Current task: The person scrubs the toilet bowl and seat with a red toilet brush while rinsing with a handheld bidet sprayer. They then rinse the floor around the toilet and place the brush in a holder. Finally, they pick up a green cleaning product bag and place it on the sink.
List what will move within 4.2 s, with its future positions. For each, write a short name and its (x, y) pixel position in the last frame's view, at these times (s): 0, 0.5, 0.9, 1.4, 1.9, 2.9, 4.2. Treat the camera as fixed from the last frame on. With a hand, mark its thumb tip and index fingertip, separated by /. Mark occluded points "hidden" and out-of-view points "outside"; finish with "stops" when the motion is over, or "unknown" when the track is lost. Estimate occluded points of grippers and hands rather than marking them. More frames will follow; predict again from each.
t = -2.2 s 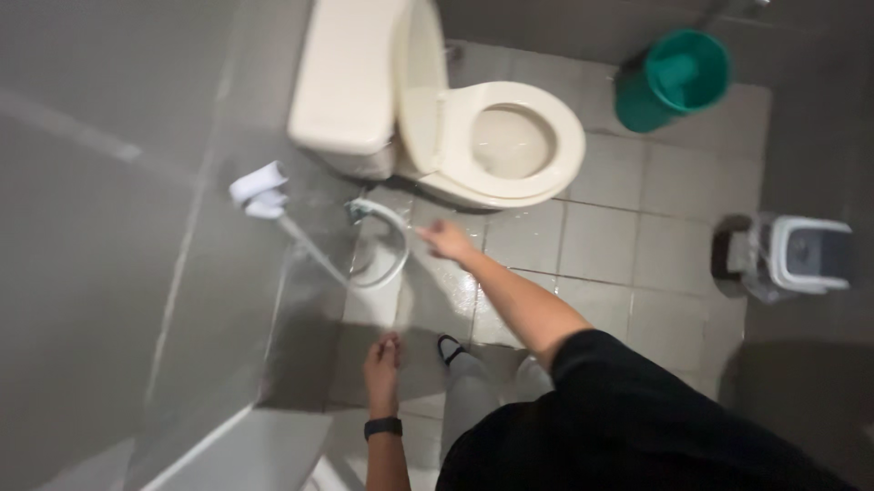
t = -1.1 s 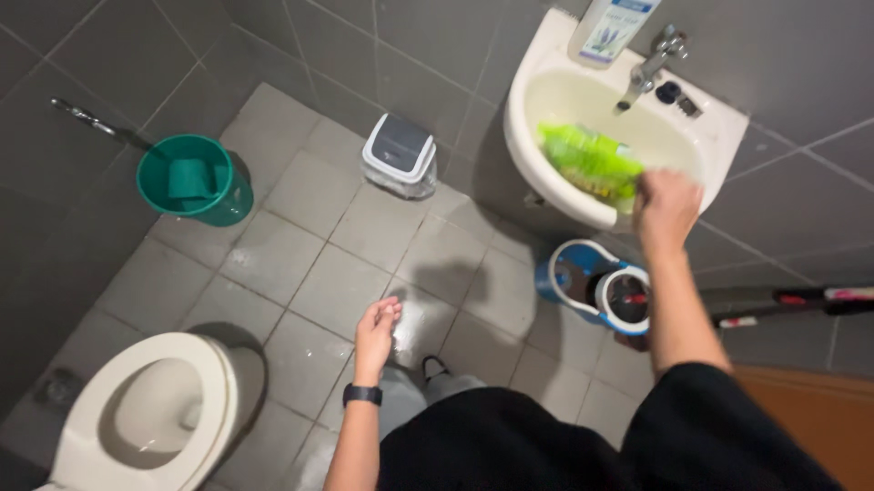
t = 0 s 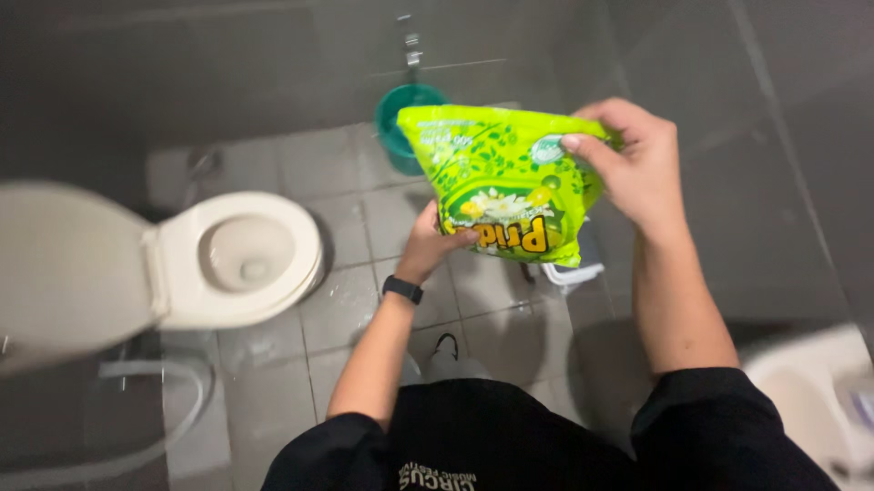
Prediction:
green Pride detergent bag: (505, 180) (365, 105) outside outside outside outside (623, 7)
left hand: (475, 236)/(465, 198) (341, 156)/(343, 147) (259, 30)/(265, 40) (226, 99)/(237, 111) (234, 126)/(246, 134) (253, 148)/(264, 150) (389, 197)/(395, 197)
right hand: (563, 143)/(571, 127) (412, 160)/(403, 145) (296, 16)/outside outside outside outside (634, 36)/(661, 22)

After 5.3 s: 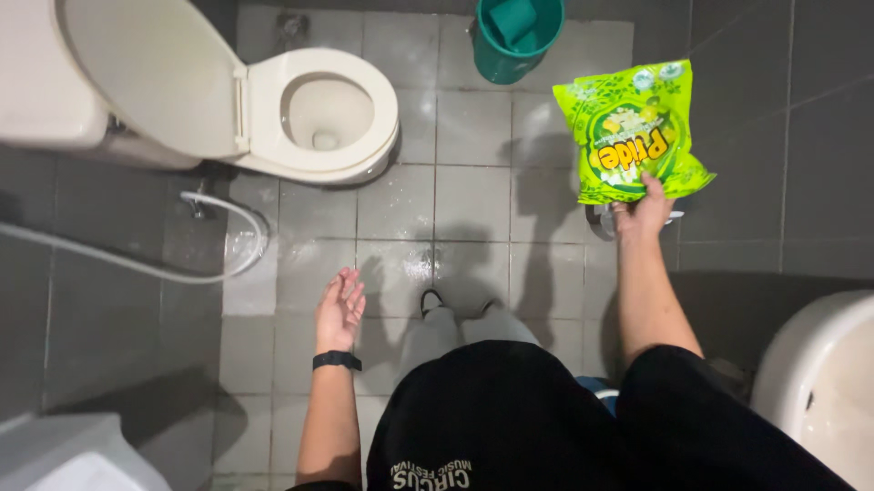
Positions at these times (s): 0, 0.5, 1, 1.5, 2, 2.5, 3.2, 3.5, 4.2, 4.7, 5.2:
green Pride detergent bag: (631, 134) (628, 196) (412, 196) (328, 226) (533, 263) (666, 298) outside outside (870, 468) outside outside
left hand: (339, 280)/(347, 272) (331, 343)/(338, 330) (304, 409)/(311, 395) (253, 456)/(264, 437) (288, 402)/(298, 387) (562, 422)/(534, 351) outside/(857, 474) outside (763, 438)/(779, 408) (501, 348)/(495, 328) (420, 289)/(414, 281)
right hand: (647, 176)/(670, 162) (636, 232)/(665, 216) (445, 229)/(458, 202) (359, 253)/(373, 224) (546, 317)/(560, 293) (655, 370)/(656, 329) outside outside outside outside (612, 289)/(615, 285)

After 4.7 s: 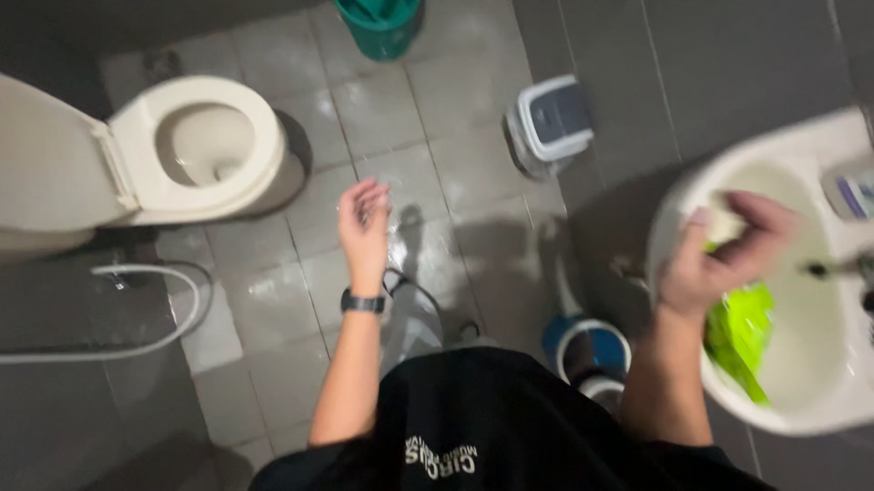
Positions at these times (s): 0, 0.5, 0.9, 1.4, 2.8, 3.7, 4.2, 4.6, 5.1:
red long-handled toilet brush: outside outside outside outside outside outside (305, 460) (414, 315) (463, 169)
left hand: (380, 195)/(370, 177) (310, 181)/(305, 177) (307, 134)/(309, 135) (256, 235)/(254, 230) outside outside/(304, 483) (413, 366)/(412, 366) (479, 307)/(483, 310) (436, 247)/(436, 245)
right hand: (698, 203)/(738, 191) (489, 136)/(493, 134) (467, 75)/(470, 78) (276, 68)/(279, 71) outside outside (438, 393)/(432, 379) (492, 315)/(498, 309) (515, 225)/(523, 230)

